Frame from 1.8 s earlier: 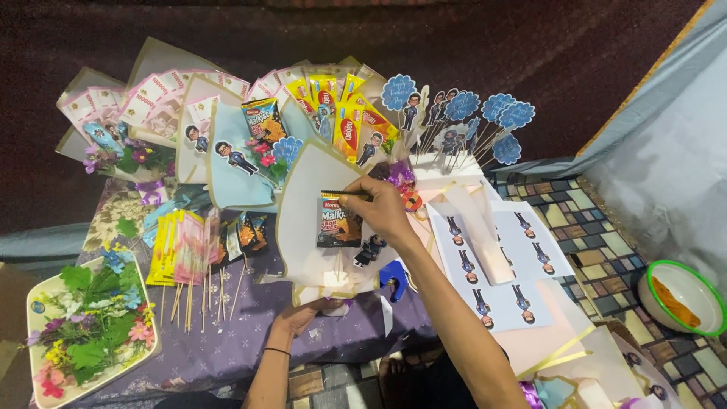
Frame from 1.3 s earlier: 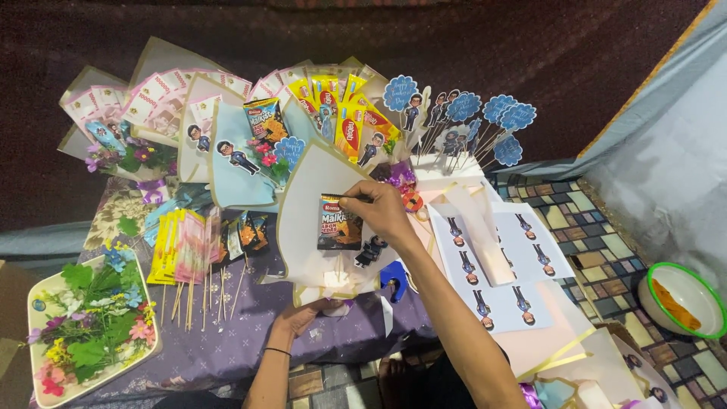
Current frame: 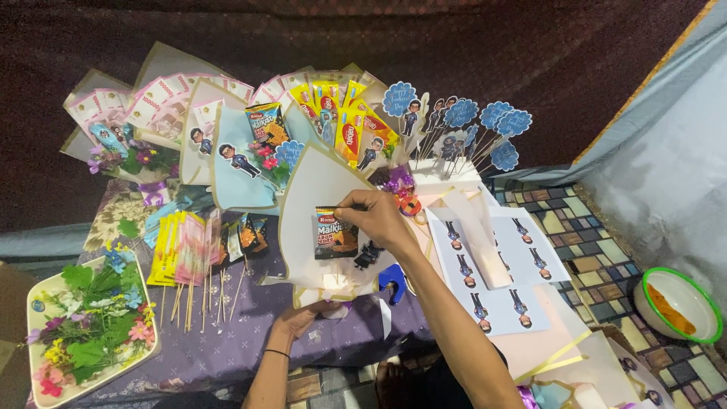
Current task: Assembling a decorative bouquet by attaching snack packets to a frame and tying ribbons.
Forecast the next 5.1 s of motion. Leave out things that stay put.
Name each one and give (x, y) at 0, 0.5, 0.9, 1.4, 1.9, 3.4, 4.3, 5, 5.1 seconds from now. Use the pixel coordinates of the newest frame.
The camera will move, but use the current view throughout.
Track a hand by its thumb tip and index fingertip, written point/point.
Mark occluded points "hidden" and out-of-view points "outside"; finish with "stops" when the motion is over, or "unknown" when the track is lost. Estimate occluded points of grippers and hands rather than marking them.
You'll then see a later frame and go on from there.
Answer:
black Malkist snack packet on a skewer: (335, 233) (336, 234) (336, 224) (361, 233) (365, 241) (367, 232) (363, 230) (389, 192) (386, 201)
white bouquet wrap with gold trim, purple ribbon and figure cutout: (327, 258) (327, 259) (327, 255) (349, 259) (354, 265) (353, 260) (349, 260) (365, 239) (366, 238)
left hand: (335, 308)/(338, 300) (334, 307)/(338, 295) (335, 305)/(337, 303) (343, 314)/(346, 312) (346, 322)/(351, 312) (352, 318)/(354, 301) (348, 318)/(341, 292) (364, 291)/(354, 270) (377, 273)/(351, 269)
right hand: (340, 215)/(337, 214) (340, 216)/(338, 214) (360, 196)/(359, 180) (372, 209)/(368, 200) (364, 218)/(363, 214) (377, 208)/(376, 206) (372, 210)/(372, 214) (412, 167)/(408, 170) (403, 174)/(399, 176)

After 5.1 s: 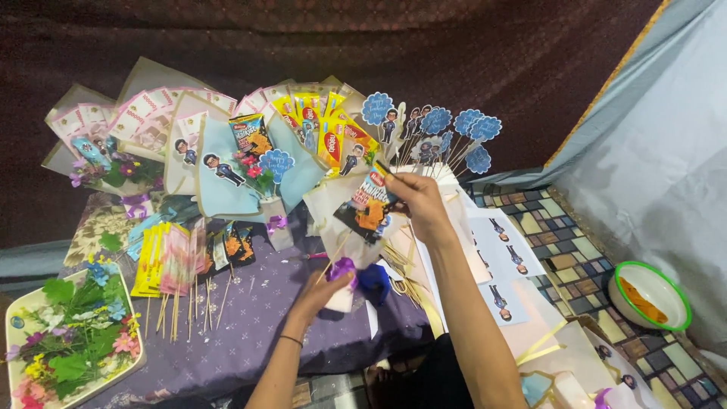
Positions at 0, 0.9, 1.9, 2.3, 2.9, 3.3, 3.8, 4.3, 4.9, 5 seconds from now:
black Malkist snack packet on a skewer: (369, 204) (380, 230) (340, 245) (330, 259) (316, 269) (294, 269) (295, 279) (301, 278) (298, 270) (300, 272)
white bouquet wrap with gold trim, purple ribbon and figure cutout: (351, 241) (358, 222) (358, 222) (358, 222) (358, 222) (358, 222) (349, 232) (359, 223) stops
blue tape dispenser: (374, 283) (374, 283) (375, 278) (375, 276) (369, 277) (331, 320) (319, 323) stops
left hand: (363, 276)/(338, 274) (359, 269)/(364, 275) (348, 250)/(340, 241) (338, 260)/(330, 251) (318, 259)/(316, 260) (294, 254)/(291, 256) (288, 269)/(278, 264) (304, 265)/(299, 260) (293, 261)/(287, 259) (294, 260)/(288, 258)
right hand: (384, 179)/(381, 181) (387, 209)/(386, 207) (347, 225)/(336, 239) (378, 259)/(384, 258) (383, 284)/(386, 272) (347, 321)/(342, 307) (335, 289)/(330, 283) (343, 279)/(341, 277) (315, 319)/(321, 323) (318, 317)/(320, 322)

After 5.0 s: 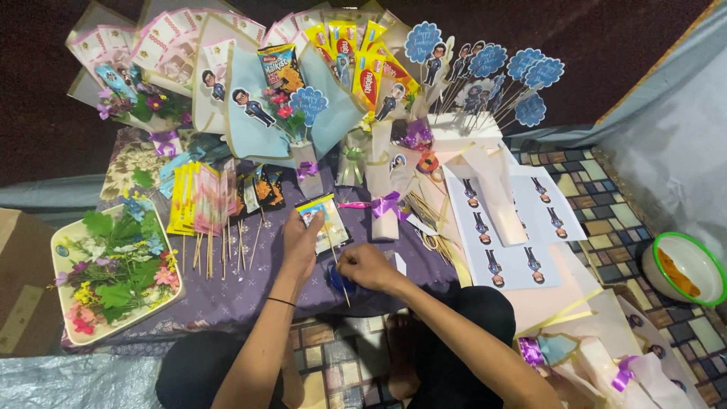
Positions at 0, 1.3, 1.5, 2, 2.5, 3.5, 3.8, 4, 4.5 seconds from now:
black Malkist snack packet on a skewer: (324, 224) (324, 231) (329, 236) (330, 244) stops
blue tape dispenser: (342, 282) (342, 282) (342, 282) (342, 282) (357, 250) (349, 235) (349, 236) stops
left hand: (319, 211)/(313, 209) (327, 212)/(321, 209) (336, 217)/(330, 213) (339, 226)/(332, 222) (338, 226)/(331, 223) (329, 224)/(323, 223) (334, 225)/(329, 223) stops
right hand: (342, 270)/(343, 275) (345, 243)/(346, 248) (345, 219)/(341, 213) (364, 236)/(367, 234) (364, 261)/(351, 251) (350, 245)/(353, 250) (352, 251)/(351, 256) (350, 258)/(349, 263) (359, 256)/(359, 240)

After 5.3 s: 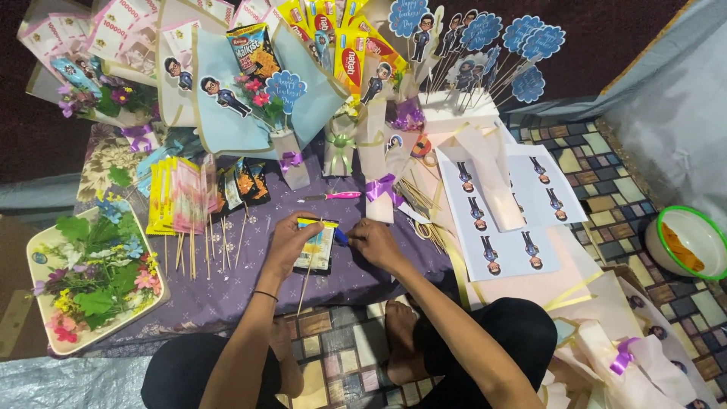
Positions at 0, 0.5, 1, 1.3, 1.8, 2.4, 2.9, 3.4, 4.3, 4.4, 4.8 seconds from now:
black Malkist snack packet on a skewer: (315, 245) (315, 246) (320, 248) (321, 251) (327, 246) (333, 236) (331, 237) (324, 239) (327, 225) stops
blue tape dispenser: (342, 237) (342, 237) hidden hidden hidden hidden (301, 237) stops
right hand: (350, 243)/(346, 238) (352, 240)/(349, 228) (340, 229)/(341, 201) (338, 231)/(337, 210) (343, 230)/(340, 214) (348, 226)/(344, 211) (353, 218)/(349, 212) (336, 235)/(338, 217) (358, 228)/(369, 195) (358, 241)/(369, 199) (351, 242)/(359, 199)

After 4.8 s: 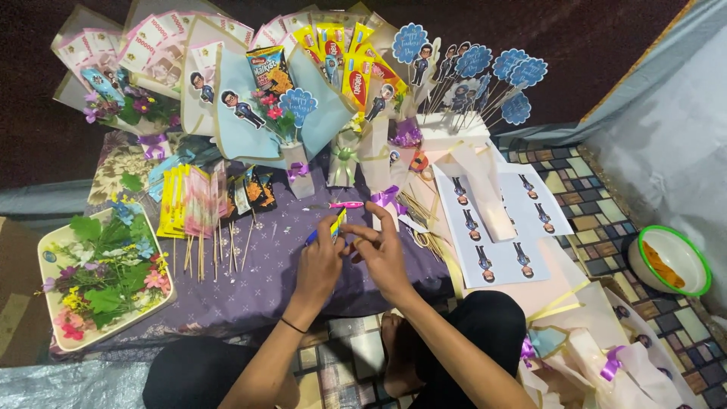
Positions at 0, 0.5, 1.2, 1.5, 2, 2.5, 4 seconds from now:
black Malkist snack packet on a skewer: (337, 229) (341, 231) (342, 233) (341, 233) (344, 233) (346, 235) (345, 251)
left hand: (339, 238)/(335, 217) (343, 238)/(339, 219) (341, 236)/(343, 216) (341, 238)/(342, 217) (344, 241)/(347, 219) (349, 241)/(354, 223) (361, 248)/(354, 232)
right hand: (360, 244)/(367, 206) (361, 234)/(370, 201) (361, 234)/(364, 204) (358, 234)/(361, 204) (357, 226)/(357, 209) (355, 226)/(349, 216) (364, 232)/(360, 230)

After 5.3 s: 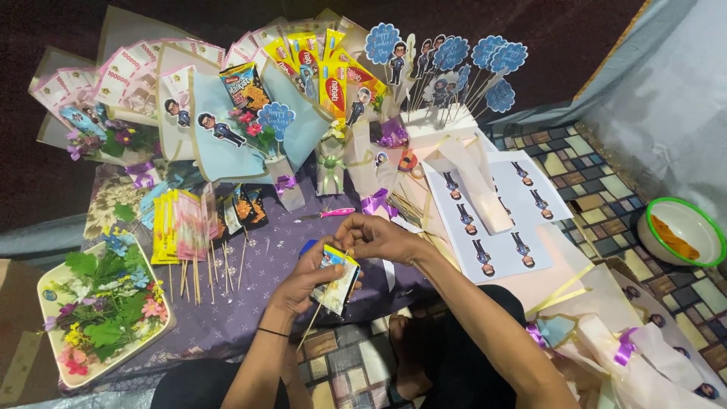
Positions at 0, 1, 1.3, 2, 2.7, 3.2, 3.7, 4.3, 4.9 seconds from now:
black Malkist snack packet on a skewer: (335, 279) (339, 276) (336, 265) (343, 262) (339, 267) (345, 274) (345, 282) (350, 285) (342, 279)
left hand: (343, 274)/(338, 250) (331, 259)/(344, 256) (326, 243)/(337, 240) (340, 246)/(340, 234) (336, 247)/(337, 239) (347, 256)/(349, 248) (345, 257)/(345, 253) (350, 258)/(355, 260) (334, 253)/(345, 254)
right hand: (348, 253)/(339, 236) (340, 247)/(338, 247) (350, 243)/(348, 237) (352, 237)/(345, 233) (344, 243)/(344, 233) (351, 246)/(355, 245) (353, 249)/(355, 250) (353, 250)/(355, 248) (345, 253)/(346, 258)

